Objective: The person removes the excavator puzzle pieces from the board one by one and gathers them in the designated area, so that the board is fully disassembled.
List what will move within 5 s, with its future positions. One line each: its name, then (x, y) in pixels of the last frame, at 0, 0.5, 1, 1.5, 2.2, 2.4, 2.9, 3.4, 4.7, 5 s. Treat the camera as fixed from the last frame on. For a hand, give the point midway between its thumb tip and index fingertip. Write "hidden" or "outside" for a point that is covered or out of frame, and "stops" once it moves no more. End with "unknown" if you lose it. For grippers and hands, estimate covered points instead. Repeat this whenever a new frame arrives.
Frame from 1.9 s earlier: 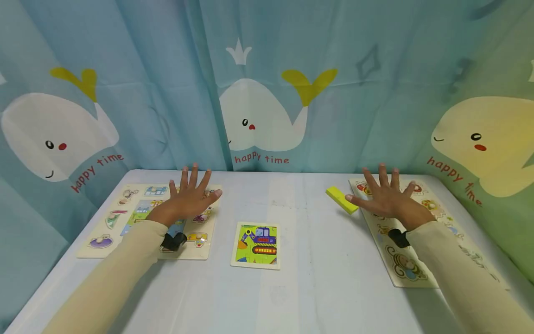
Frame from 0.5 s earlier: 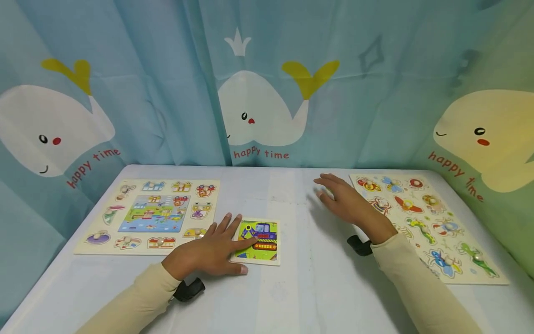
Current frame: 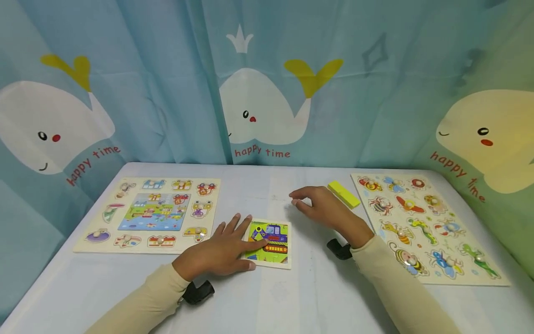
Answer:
green jigsaw piece with black excavator arm joint: (259, 230) (262, 232) (264, 234) (266, 236) (265, 235) (265, 235) (265, 234) (264, 234) (301, 223) (303, 223)
right hand: (302, 201) (276, 223) (273, 233) (276, 235) (273, 229) (270, 233) (271, 234) (270, 226) (312, 218) (313, 220)

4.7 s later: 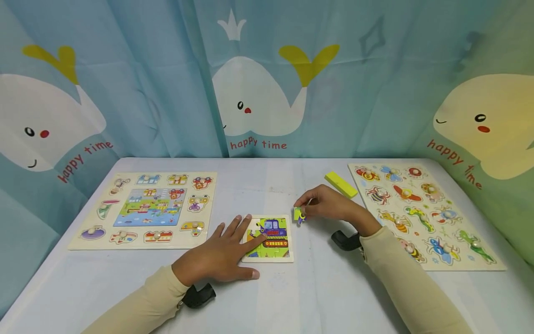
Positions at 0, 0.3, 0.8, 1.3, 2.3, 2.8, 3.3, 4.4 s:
right hand: (310, 211) (311, 212) (310, 213) (305, 209) (279, 217) (273, 222) (271, 225) (275, 215)

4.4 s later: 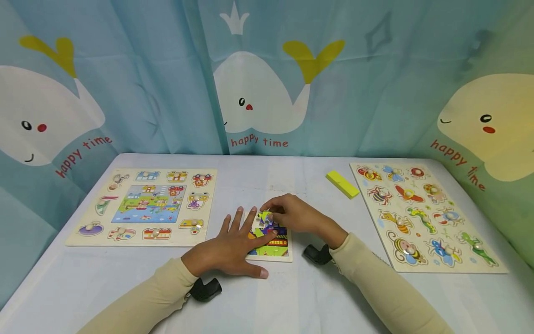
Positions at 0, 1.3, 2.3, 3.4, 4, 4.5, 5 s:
jigsaw piece with purple excavator cab window: (265, 219) (289, 214) (313, 217) stops
right hand: (275, 214) (300, 210) (322, 213) stops

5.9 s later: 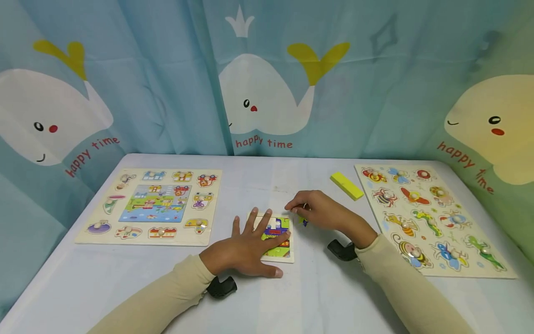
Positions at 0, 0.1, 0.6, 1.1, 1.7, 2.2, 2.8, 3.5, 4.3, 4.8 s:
green corner jigsaw piece with purple cab edge: (285, 223) (285, 223) (285, 223) (284, 224) (284, 223) (283, 225) (283, 224) (282, 223) (283, 219) (301, 213)
right hand: (301, 211) (298, 212) (291, 218) (291, 222) (291, 223) (290, 225) (289, 218) (291, 218) (292, 217) (309, 210)

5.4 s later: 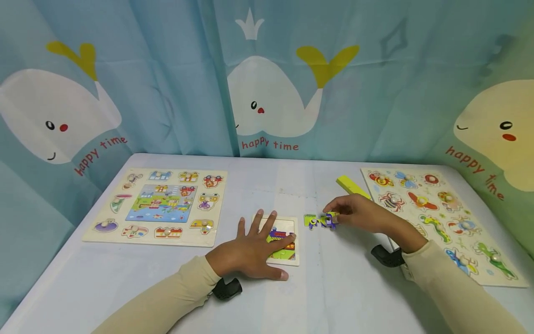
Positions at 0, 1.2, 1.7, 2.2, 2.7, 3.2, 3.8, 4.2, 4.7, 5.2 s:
green corner jigsaw piece with purple cab edge: (332, 219) (346, 223) stops
right hand: (340, 217) (354, 220) (354, 218) (345, 207) (326, 208) (304, 208) (277, 218) (269, 221) stops

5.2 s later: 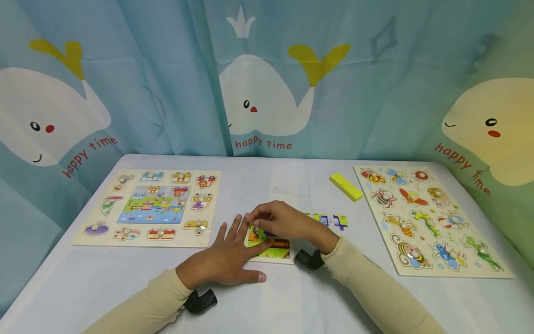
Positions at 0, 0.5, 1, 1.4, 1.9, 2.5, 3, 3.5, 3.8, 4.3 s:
green jigsaw piece with orange excavator bucket: (255, 236) (254, 235) (257, 230) (262, 227) (265, 228) (277, 225) (293, 226) (303, 231) (305, 236) (307, 239)
right hand: (261, 223) (263, 230) (262, 226) (269, 222) (272, 221) (283, 218) (300, 217) (310, 224) (311, 228) (314, 236)

